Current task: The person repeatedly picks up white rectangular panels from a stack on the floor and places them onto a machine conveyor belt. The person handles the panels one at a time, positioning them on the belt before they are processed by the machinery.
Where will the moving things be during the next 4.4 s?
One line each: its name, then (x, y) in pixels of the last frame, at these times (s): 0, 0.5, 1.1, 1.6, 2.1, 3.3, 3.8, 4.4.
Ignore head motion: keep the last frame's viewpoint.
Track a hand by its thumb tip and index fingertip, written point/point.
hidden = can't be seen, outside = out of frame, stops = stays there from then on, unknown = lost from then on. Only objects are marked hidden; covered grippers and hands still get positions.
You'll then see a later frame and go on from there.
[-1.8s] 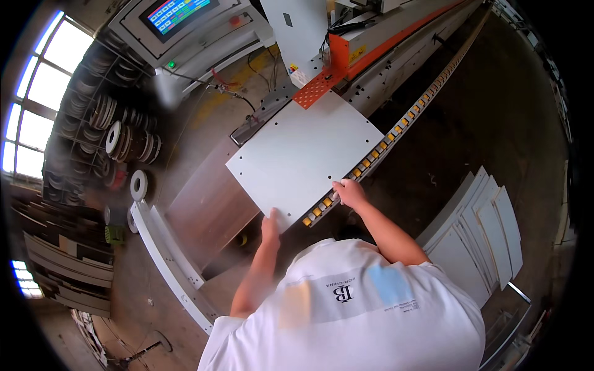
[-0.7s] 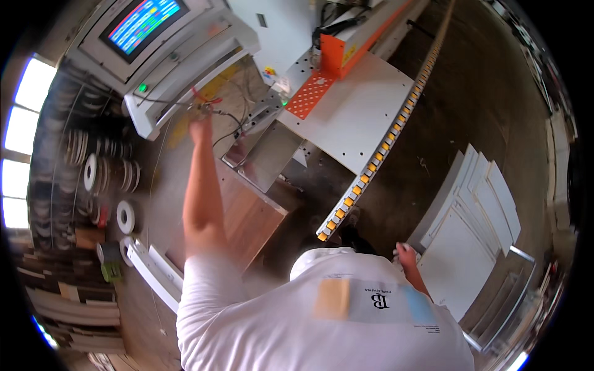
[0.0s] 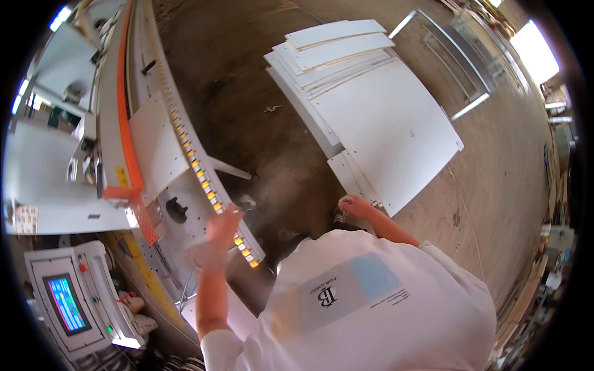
air blow gun with long nozzle: (232, 213) (348, 151) (285, 187) (287, 273) (141, 330) hidden hidden hidden
left hand: (242, 215)/(233, 210) (333, 166)/(324, 162) (285, 193)/(275, 192) (291, 275)/(278, 268) (149, 318)/(145, 319) (345, 221)/(346, 219) (357, 252)/(355, 255) (349, 196)/(350, 200)
right hand: (340, 204)/(341, 206) (394, 235)/(391, 238) (390, 207)/(387, 211) (362, 167)/(357, 169) (343, 201)/(345, 203) (406, 211)/(406, 213) (407, 188)/(404, 194) (403, 190)/(400, 193)

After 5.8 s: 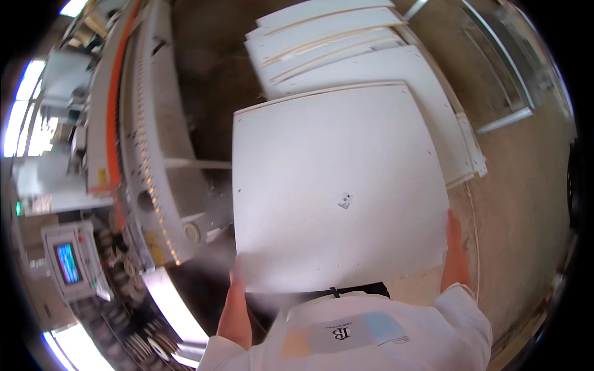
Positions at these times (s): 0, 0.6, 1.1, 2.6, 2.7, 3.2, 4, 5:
large white panel with notched corner: (339, 190) (258, 211) (214, 231) (203, 204) (205, 194) (147, 80) stops
large white grooved panel: (422, 97) (422, 97) (422, 97) (422, 97) (422, 97) (422, 97) (366, 150) (346, 179)
left hand: (239, 255)/(247, 259) (195, 298)/(205, 304) (190, 311)/(184, 314) (175, 269)/(168, 266) (172, 259)/(164, 256) (169, 249)/(170, 246) (325, 214)/(323, 216) (256, 231)/(263, 237)
right hand: (451, 212)/(450, 220) (414, 208)/(410, 207) (353, 214)/(349, 217) (271, 210)/(279, 209) (267, 199)/(273, 197) (312, 205)/(313, 210) (389, 208)/(385, 214) (420, 219)/(428, 217)

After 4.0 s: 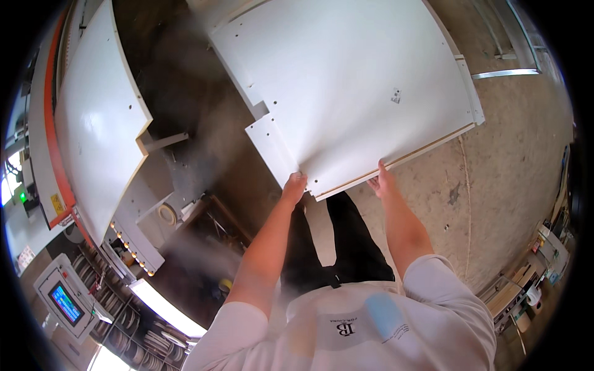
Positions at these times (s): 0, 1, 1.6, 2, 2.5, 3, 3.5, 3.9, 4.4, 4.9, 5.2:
large white grooved panel: (348, 93) (325, 130) (288, 149) (222, 183) (187, 209) (177, 218) (174, 199) (166, 172) (144, 143) (71, 72) (71, 72)
left hand: (304, 175)/(303, 177) (227, 211)/(237, 213) (178, 250)/(191, 255) (172, 304)/(185, 304) (174, 308)/(168, 310) (189, 304)/(178, 301) (171, 288)/(161, 287) (150, 267)/(142, 265) (126, 235)/(119, 235) (184, 231)/(182, 225) (279, 194)/(281, 189)
right hand: (380, 161)/(374, 166) (422, 180)/(431, 177) (440, 173)/(431, 186) (403, 174)/(390, 178) (314, 214)/(312, 214) (278, 262)/(287, 248) (254, 237)/(266, 223) (222, 195)/(237, 183) (259, 183)/(266, 172) (359, 250)/(362, 248) (355, 250)/(360, 248)

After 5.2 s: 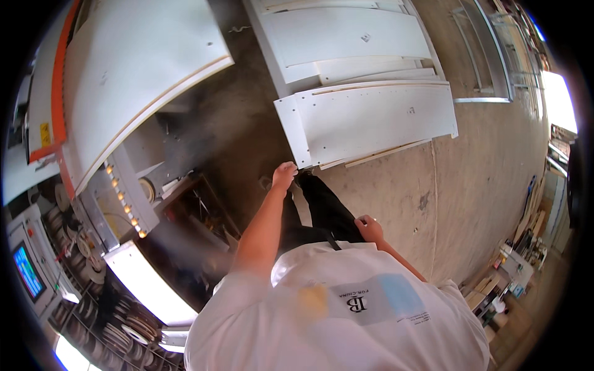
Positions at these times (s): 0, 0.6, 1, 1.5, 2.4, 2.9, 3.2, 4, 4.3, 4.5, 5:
long white grooved panel: (376, 121) (379, 119) (369, 124) (269, 152) (145, 144) (134, 140) (134, 121) (150, 16) stops
long white grooved panel: hidden hidden (405, 109) (405, 109) (405, 109) (405, 109) (405, 109) (405, 109) (405, 109) (405, 109) (359, 118)
left hand: (292, 165)/(292, 164) (308, 139)/(302, 143) (262, 160)/(260, 162) (138, 204)/(147, 213) (123, 193)/(112, 190) (112, 191)/(103, 186) (105, 174)/(96, 169) (196, 167)/(198, 160) (215, 200)/(216, 196) (204, 199)/(205, 197) (236, 180)/(237, 180)
right hand: (358, 221)/(360, 222) (369, 231)/(368, 231) (371, 189)/(368, 193) (362, 157)/(352, 157) (284, 129)/(280, 132) (257, 116)/(256, 118) (252, 90)/(253, 94) (270, 145)/(274, 152) (321, 178)/(318, 183) (332, 170)/(324, 174) (336, 164)/(321, 168)

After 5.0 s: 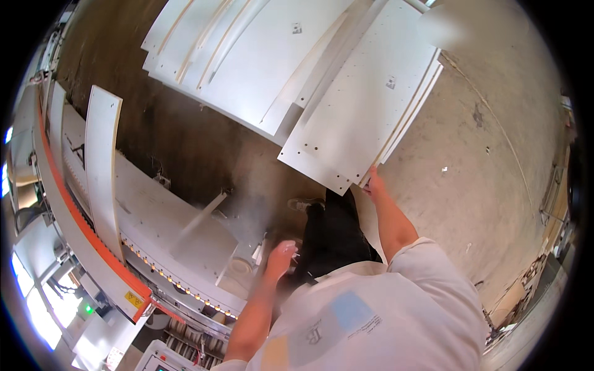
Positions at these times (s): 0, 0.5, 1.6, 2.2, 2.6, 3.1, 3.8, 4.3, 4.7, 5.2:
long white grooved panel: (362, 102) (335, 122) (255, 219) (223, 237) (216, 232) (184, 211) (58, 133) stops
long white grooved panel: hidden (396, 28) (396, 28) (396, 28) (396, 28) (396, 28) (396, 28) (334, 113) (303, 157) (256, 223)
left hand: (293, 246)/(294, 243) (289, 202)/(289, 197) (215, 309)/(228, 308) (221, 301)/(210, 304) (211, 300)/(201, 302) (182, 283)/(175, 286) (313, 201)/(315, 200) (318, 173)/(319, 174) (276, 222)/(277, 220) (209, 294)/(213, 290)
right hand: (372, 165)/(363, 173) (332, 204)/(321, 210) (361, 142)/(349, 142) (281, 207)/(281, 208) (263, 207)/(266, 201) (215, 183)/(221, 171) (383, 224)/(388, 218) (400, 239)/(403, 234) (389, 193)/(390, 192) (361, 148)/(358, 154)

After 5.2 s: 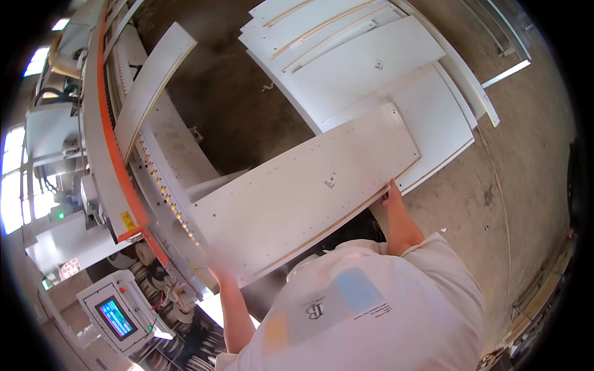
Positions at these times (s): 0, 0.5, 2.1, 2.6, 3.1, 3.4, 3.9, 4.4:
long white grooved panel: (311, 190) (289, 186) (207, 175) (198, 57) stops
plain white rectangular panel: (362, 70) (362, 70) (362, 70) (362, 70) (368, 77) (365, 74) (335, 93) (295, 135)
left hand: (217, 244)/(221, 244) (197, 250)/(205, 251) (186, 231)/(178, 230) (269, 217)/(269, 213) (279, 236)/(281, 236) (290, 221)/(292, 220) (291, 163)/(293, 164) (246, 200)/(252, 205)
right hand: (392, 179)/(387, 184) (419, 156)/(406, 157) (297, 134)/(303, 135) (324, 143)/(325, 150) (354, 119)/(349, 128) (353, 118)/(346, 130) (321, 167)/(310, 177) (366, 146)/(360, 150)

